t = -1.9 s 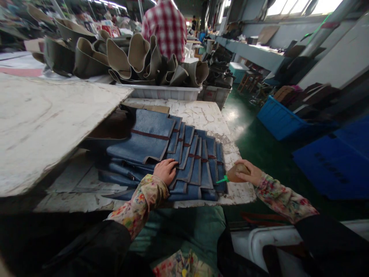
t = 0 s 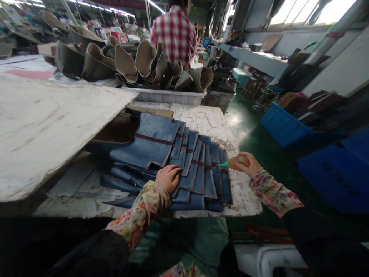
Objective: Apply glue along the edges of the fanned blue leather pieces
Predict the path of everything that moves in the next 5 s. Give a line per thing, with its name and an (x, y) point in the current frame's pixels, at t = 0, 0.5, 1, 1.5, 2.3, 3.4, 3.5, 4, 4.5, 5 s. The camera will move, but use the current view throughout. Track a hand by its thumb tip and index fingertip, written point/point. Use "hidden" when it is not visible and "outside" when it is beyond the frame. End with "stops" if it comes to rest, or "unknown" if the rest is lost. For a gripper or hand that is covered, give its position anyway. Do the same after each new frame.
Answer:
glue bottle with green nozzle: (236, 162) (232, 150) (230, 142) (232, 151) (221, 152) (226, 165) (226, 168) (231, 181) (235, 191) (233, 190)
right hand: (235, 163)/(238, 155) (231, 150)/(235, 145) (229, 142)/(234, 137) (232, 146)/(234, 144) (220, 147)/(222, 144) (225, 162)/(227, 156) (226, 164)/(227, 158) (229, 176)/(228, 170) (235, 186)/(233, 178) (233, 187)/(233, 178)

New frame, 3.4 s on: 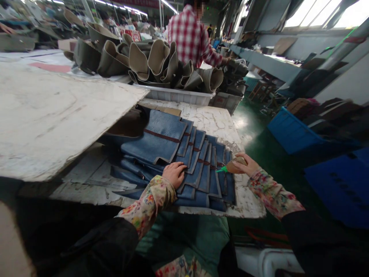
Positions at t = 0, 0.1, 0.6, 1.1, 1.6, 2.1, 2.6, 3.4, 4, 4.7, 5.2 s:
glue bottle with green nozzle: (234, 165) (235, 168) (238, 181) (243, 190) (241, 190) (236, 180) (233, 165) (226, 149) (228, 152) (222, 143) (222, 146)
right hand: (234, 162)/(235, 157) (234, 164)/(235, 158) (237, 175)/(236, 171) (243, 186)/(241, 179) (241, 187)/(240, 178) (236, 180)/(237, 170) (232, 167)/(235, 158) (225, 150)/(229, 143) (227, 148)/(230, 145) (220, 139)/(226, 136) (220, 142)/(226, 140)

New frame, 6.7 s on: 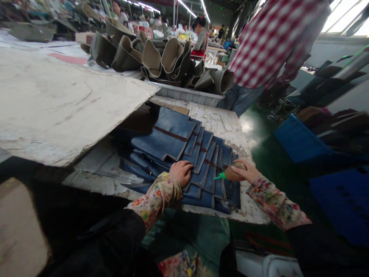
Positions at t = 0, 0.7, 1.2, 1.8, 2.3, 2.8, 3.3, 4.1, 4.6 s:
glue bottle with green nozzle: (233, 173) (235, 186) (232, 186) (231, 172) (230, 165) (229, 158) (229, 145) (227, 142) (225, 152)
right hand: (232, 166)/(233, 162) (234, 180)/(234, 174) (232, 181)/(233, 173) (230, 173)/(234, 164) (230, 167)/(235, 158) (229, 158)/(233, 151) (227, 144)/(234, 138) (226, 139)/(232, 136) (223, 148)/(228, 146)

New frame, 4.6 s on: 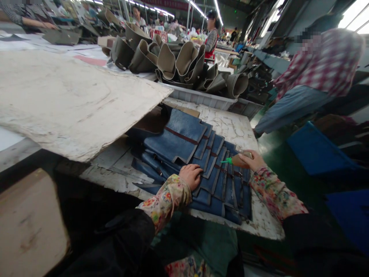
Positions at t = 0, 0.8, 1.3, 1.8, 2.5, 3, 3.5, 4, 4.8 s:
glue bottle with green nozzle: (240, 159) (240, 167) (239, 174) (236, 184) (238, 191) (235, 184) (235, 177) (238, 168) (239, 147)
right hand: (239, 155)/(244, 153) (240, 163)/(244, 160) (239, 170)/(242, 165) (237, 179)/(238, 174) (238, 187)/(239, 180) (235, 182)/(237, 174) (235, 177)/(239, 169) (237, 168)/(242, 161) (238, 146)/(244, 141)

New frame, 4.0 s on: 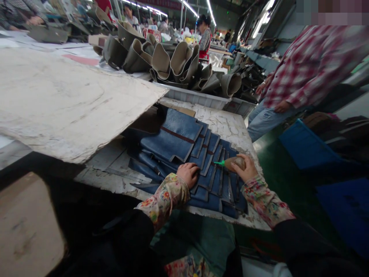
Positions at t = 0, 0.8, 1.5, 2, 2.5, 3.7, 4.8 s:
glue bottle with green nozzle: (233, 164) (234, 144) (234, 136) (231, 142) (229, 147) (225, 164) (221, 167)
right hand: (232, 164)/(237, 157) (232, 143)/(239, 138) (234, 133)/(239, 132) (232, 138)/(236, 137) (229, 144)/(234, 142) (224, 162)/(227, 158) (220, 167)/(223, 158)

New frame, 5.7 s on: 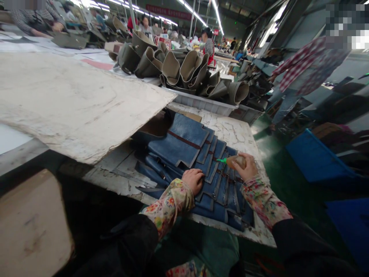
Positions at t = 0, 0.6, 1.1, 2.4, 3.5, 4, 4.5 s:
glue bottle with green nozzle: (234, 162) (233, 152) (237, 143) (228, 133) (228, 147) (227, 149) (226, 155)
right hand: (233, 163)/(237, 155) (232, 152)/(238, 146) (235, 142)/(242, 138) (227, 130)/(232, 130) (228, 144)/(231, 142) (227, 145)/(231, 143) (225, 152)/(229, 148)

